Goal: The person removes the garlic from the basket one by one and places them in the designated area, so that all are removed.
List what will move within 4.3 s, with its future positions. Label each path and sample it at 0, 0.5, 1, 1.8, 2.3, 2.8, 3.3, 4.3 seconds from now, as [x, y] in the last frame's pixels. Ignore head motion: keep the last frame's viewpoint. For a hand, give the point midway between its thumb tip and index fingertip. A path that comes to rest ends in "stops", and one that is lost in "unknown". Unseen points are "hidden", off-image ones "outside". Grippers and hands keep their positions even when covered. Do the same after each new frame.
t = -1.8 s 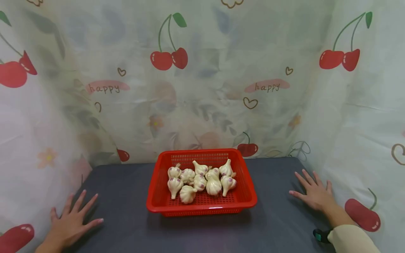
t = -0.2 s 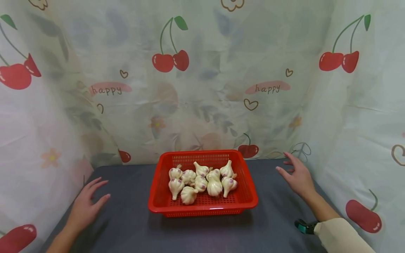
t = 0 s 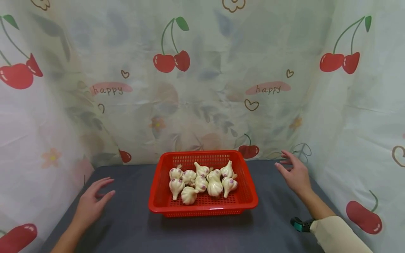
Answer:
white garlic bulb: [215, 188] [215, 188] [215, 188] [215, 188] [215, 188] [215, 188] [215, 190] [219, 169]
left hand: [118, 182] [134, 182] [147, 185] [161, 185] stops
right hand: [276, 156] [267, 149] [254, 145] [229, 150] [214, 163] [207, 179] [207, 187] [216, 168]

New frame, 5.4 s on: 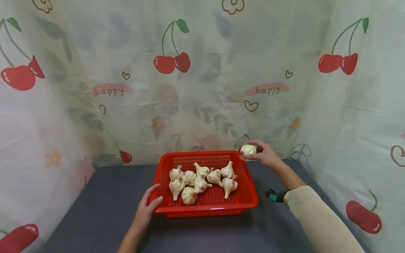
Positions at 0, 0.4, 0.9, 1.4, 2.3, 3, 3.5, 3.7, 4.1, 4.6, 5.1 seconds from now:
white garlic bulb: [249, 150] [261, 154] [270, 168] [269, 178] [262, 171] [256, 168] stops
right hand: [245, 149] [258, 153] [266, 165] [267, 174] [262, 171] [257, 167] [260, 161] [259, 156] [254, 146] [240, 141] [223, 153]

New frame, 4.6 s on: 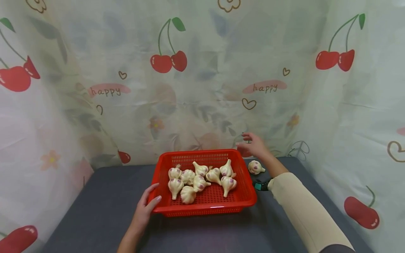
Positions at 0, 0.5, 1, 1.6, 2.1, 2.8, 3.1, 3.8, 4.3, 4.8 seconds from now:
white garlic bulb: [228, 183] [228, 183] [228, 183] [227, 187] [226, 189] [226, 174] [230, 167] [248, 160] [262, 159] [276, 168]
right hand: [238, 139] [221, 152] [218, 169] [219, 182] [222, 184] [223, 170] [228, 163] [246, 155] [260, 155] [274, 163]

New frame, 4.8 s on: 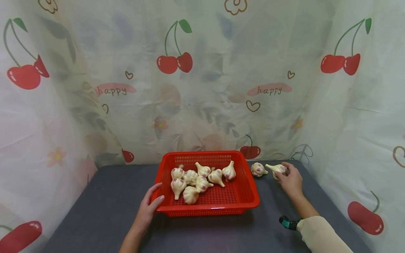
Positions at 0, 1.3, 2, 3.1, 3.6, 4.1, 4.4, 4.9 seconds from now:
right hand: [277, 166] [278, 166] [279, 159] [254, 139] [232, 143] [221, 154] [220, 159] [219, 165]

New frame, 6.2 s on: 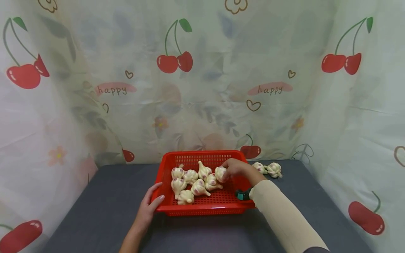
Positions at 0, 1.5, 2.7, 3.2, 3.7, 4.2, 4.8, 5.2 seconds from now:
white garlic bulb: [221, 174] [247, 152] [281, 169] [291, 178] [295, 177] [290, 170] stops
right hand: [220, 174] [244, 151] [279, 167] [289, 176] [294, 173] [290, 170] [294, 172] [290, 163]

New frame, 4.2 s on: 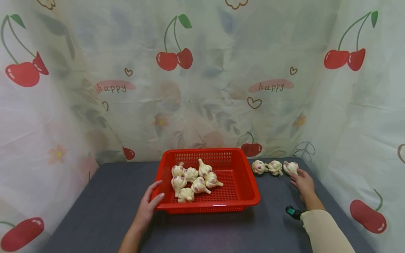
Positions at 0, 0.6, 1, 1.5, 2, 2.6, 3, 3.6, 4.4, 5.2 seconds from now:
right hand: [291, 169] [295, 170] [291, 161] [276, 147] [256, 139] [234, 137] [222, 143] [210, 159] [205, 174] [210, 173]

